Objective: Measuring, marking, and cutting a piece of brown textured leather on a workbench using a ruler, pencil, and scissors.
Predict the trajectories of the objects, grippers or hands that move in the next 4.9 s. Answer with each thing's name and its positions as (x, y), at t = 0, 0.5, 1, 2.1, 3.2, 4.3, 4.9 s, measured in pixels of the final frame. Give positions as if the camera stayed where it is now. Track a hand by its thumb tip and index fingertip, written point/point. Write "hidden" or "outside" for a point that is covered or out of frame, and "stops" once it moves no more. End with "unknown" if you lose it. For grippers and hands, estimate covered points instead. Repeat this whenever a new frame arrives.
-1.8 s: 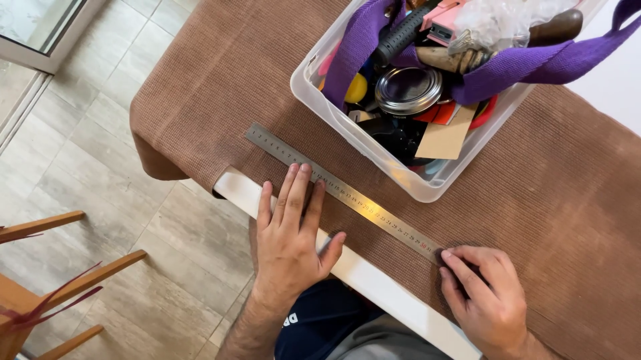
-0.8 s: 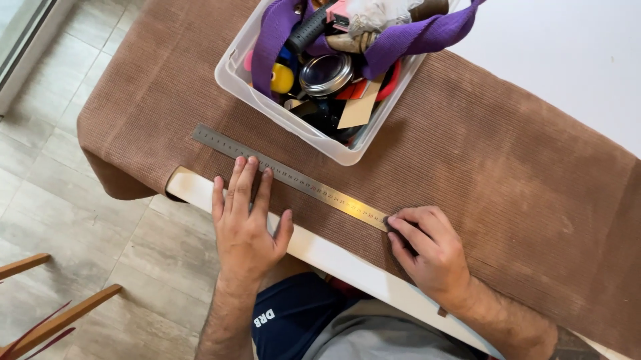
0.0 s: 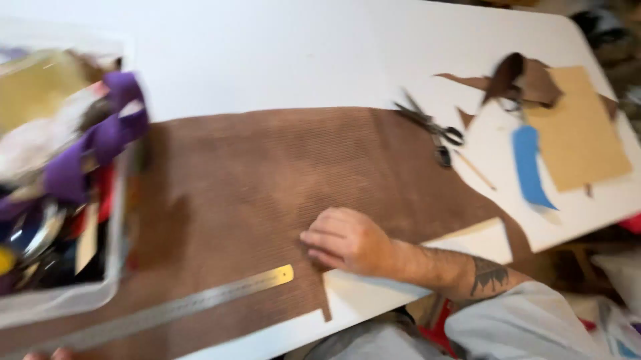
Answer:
steel ruler: (165, 312) (165, 312) (165, 312) (91, 313) (61, 320) (31, 335) (71, 331)
orange and silver pen: (475, 170) (475, 165) hidden outside outside outside outside
right hand: (312, 243)/(306, 233) (482, 173)/(482, 163) unknown

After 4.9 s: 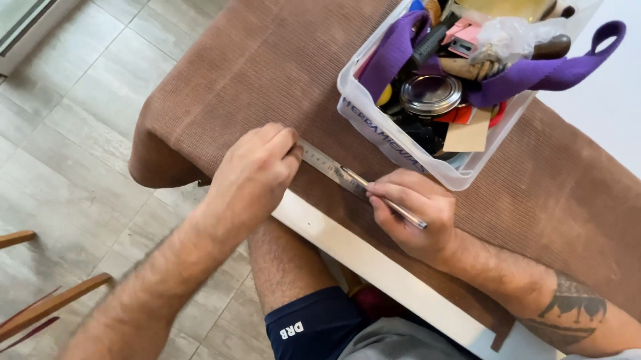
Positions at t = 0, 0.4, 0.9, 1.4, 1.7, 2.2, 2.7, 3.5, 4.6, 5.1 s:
steel ruler: (330, 168) (332, 164) (328, 160) (317, 158) (316, 158) (316, 159) (307, 152) stops
orange and silver pen: (384, 198) (365, 169) (358, 158) (344, 150) (344, 149) (327, 136) (323, 141) (318, 117) (315, 111) (314, 112)
left hand: (297, 152)/(292, 151) (314, 179)/(305, 149) (321, 188)/(306, 150) (321, 199)/(302, 156) (318, 202)/(301, 155) stops
right hand: (364, 196)/(366, 188) (353, 166)/(353, 156) (350, 156)/(344, 147) (339, 149)/(333, 142) (335, 146)/(331, 141) (319, 135)/(315, 132) (309, 136)/(310, 133) (306, 110)/(304, 119) (302, 106)/(301, 114) (300, 107)/(300, 112)

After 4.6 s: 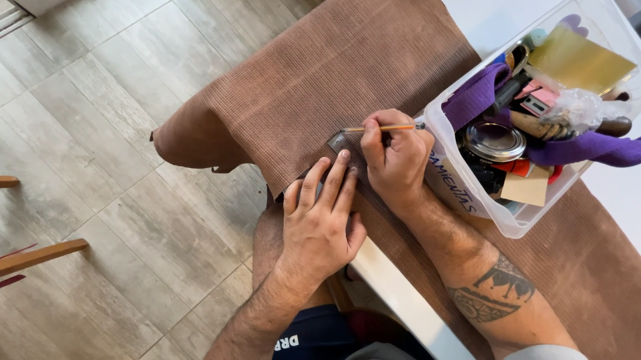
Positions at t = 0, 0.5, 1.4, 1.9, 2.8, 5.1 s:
orange and silver pen: (383, 128) (381, 128) (376, 127) (377, 126) (376, 132) (574, 276)
right hand: (372, 120)/(367, 127) (370, 120)/(366, 126) (366, 119)/(359, 129) (365, 120)/(359, 130) (362, 126)/(356, 135) outside

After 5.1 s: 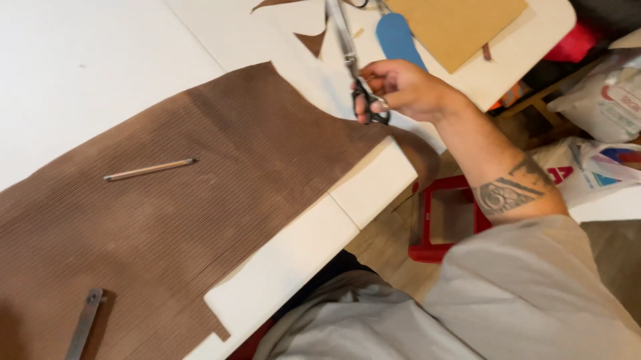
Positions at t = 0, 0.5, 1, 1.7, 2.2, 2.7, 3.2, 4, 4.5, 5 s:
steel ruler: hidden (115, 265) hidden hidden hidden hidden hidden hidden (81, 239) (81, 239)
black-handled scissors: (355, 70) (427, 107) (440, 176) (416, 148) (413, 147) (412, 151) (415, 153) (406, 141) (476, 91) (333, 187)
right hand: (371, 111)/(354, 91) (461, 149)/(409, 125) (454, 205)/(456, 206) (419, 171)/(431, 169) (417, 169)/(427, 165) (419, 172)/(426, 167) (420, 172)/(428, 169) (415, 162)/(424, 157) (459, 119)/(448, 106) (354, 218)/(330, 212)

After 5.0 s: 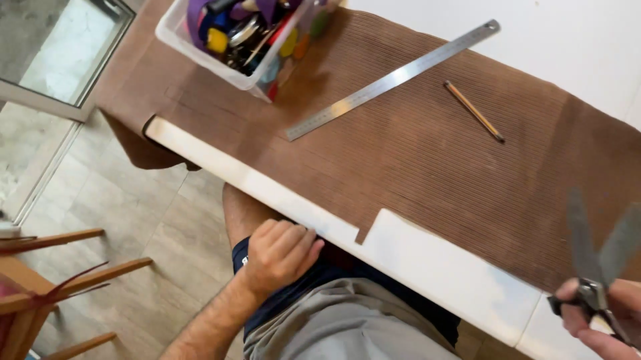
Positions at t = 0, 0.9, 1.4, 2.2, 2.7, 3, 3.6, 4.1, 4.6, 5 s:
black-handled scissors: (591, 288) (489, 216) (441, 157) (367, 66) (318, 17) outside outside (639, 111) outside outside
clear plastic box of tools: (245, 35) (245, 35) (245, 35) (245, 35) outside outside outside outside outside hidden
left hand: (328, 240)/(318, 234) (256, 269)/(251, 255) (245, 241)/(235, 215) (270, 205)/(262, 189) (268, 151)/(231, 123) (299, 142)/(243, 113) (303, 146)/(250, 117) (383, 124)/(361, 93) (532, 312)/(523, 305) (600, 336)/(564, 313)
right hand: (564, 326)/(546, 292) (477, 228)/(502, 208) unknown

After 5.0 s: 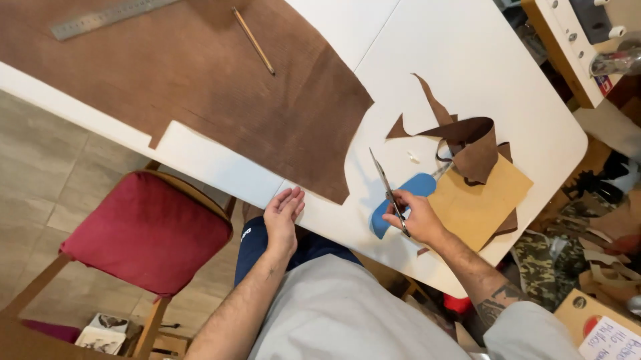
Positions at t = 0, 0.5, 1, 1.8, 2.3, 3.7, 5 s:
black-handled scissors: (390, 195) (394, 231) (399, 209) (378, 212) stops
large brown textured leather sheet: (175, 65) (225, 97) (256, 117) (313, 153) (314, 160) (318, 169) (319, 170)
left hand: (297, 201)/(290, 190) (339, 202)/(334, 198) (346, 198)/(346, 205) (354, 203)/(358, 212) (354, 205)/(358, 211) (353, 205)/(357, 211) (342, 201)/(345, 206)
right hand: (383, 217)/(387, 200) (392, 253)/(394, 238) (409, 229)/(410, 225) (384, 226)/(388, 222) (381, 224)/(384, 220) stops

